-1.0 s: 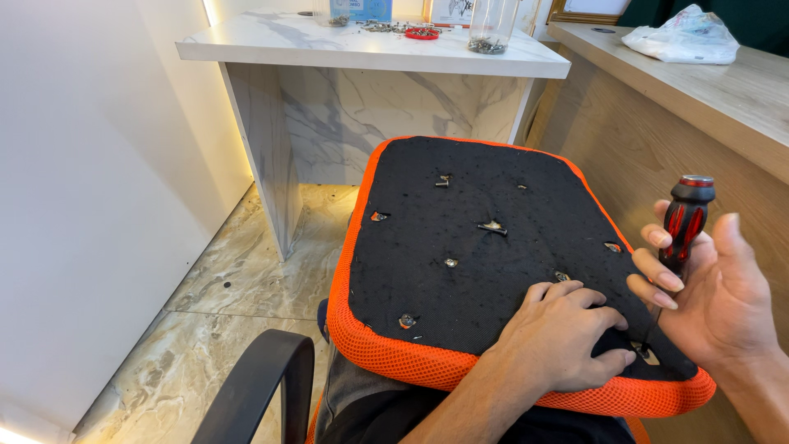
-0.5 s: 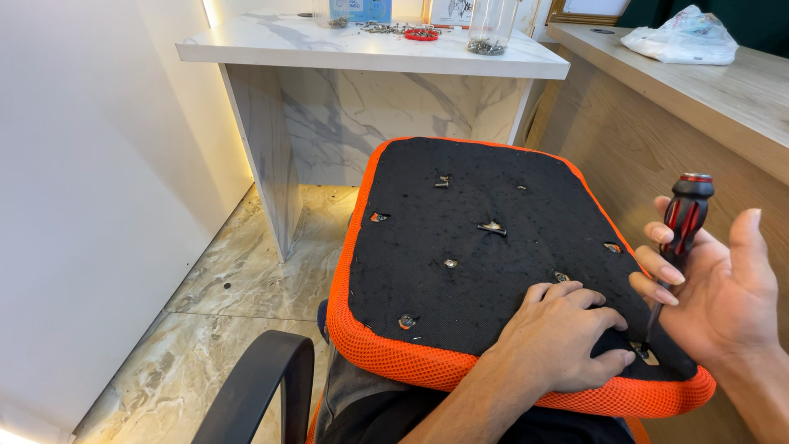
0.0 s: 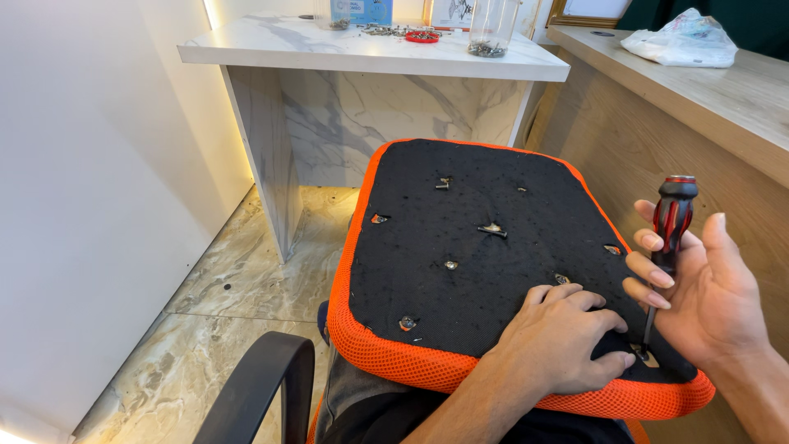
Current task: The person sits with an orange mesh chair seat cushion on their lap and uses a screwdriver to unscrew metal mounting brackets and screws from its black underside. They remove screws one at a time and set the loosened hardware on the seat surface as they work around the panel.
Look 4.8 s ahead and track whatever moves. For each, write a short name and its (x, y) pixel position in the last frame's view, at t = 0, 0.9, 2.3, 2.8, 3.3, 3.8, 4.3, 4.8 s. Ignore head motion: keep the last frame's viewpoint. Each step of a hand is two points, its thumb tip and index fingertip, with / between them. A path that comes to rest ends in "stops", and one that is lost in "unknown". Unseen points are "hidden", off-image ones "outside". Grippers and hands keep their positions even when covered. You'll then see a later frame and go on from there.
red and black screwdriver: (664, 254) (672, 253) (670, 254) (668, 254) (678, 256) (627, 263) (634, 258) (669, 241)
left hand: (625, 369)/(617, 334) (626, 368)/(617, 332) (626, 369)/(616, 332) (626, 370)/(618, 334) (630, 370)/(622, 332) (575, 317)/(541, 279) (567, 314)/(541, 276) (549, 296)/(552, 278)
right hand: (723, 215)/(646, 217) (745, 213)/(647, 214) (758, 217)/(650, 217) (708, 217)/(650, 221) (728, 214)/(658, 226) (641, 234)/(599, 248) (643, 250)/(623, 241) (664, 229)/(656, 225)

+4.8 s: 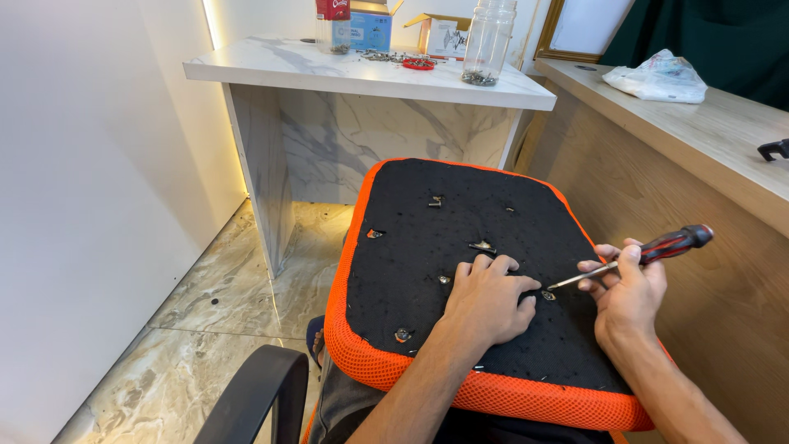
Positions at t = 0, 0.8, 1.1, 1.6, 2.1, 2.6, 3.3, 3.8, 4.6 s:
red and black screwdriver: (640, 255) (638, 251) (635, 251) (636, 272) (630, 261) (627, 276) (637, 255) (625, 245) (572, 223)
left hand: (532, 305)/(534, 288) (528, 306)/(541, 295) (530, 303)/(540, 295) (543, 310)/(541, 296) (538, 307)/(537, 287) (538, 318)/(536, 296) (540, 319)/(536, 295) (537, 315)/(535, 295) (545, 294)/(534, 277)
right hand: (635, 244)/(629, 240) (622, 243)/(632, 234) (620, 242)/(630, 233) (641, 257)/(630, 259) (640, 248)/(625, 247) (633, 264)/(623, 262) (636, 247)/(639, 237) (612, 238)/(623, 226) (568, 231)/(553, 225)

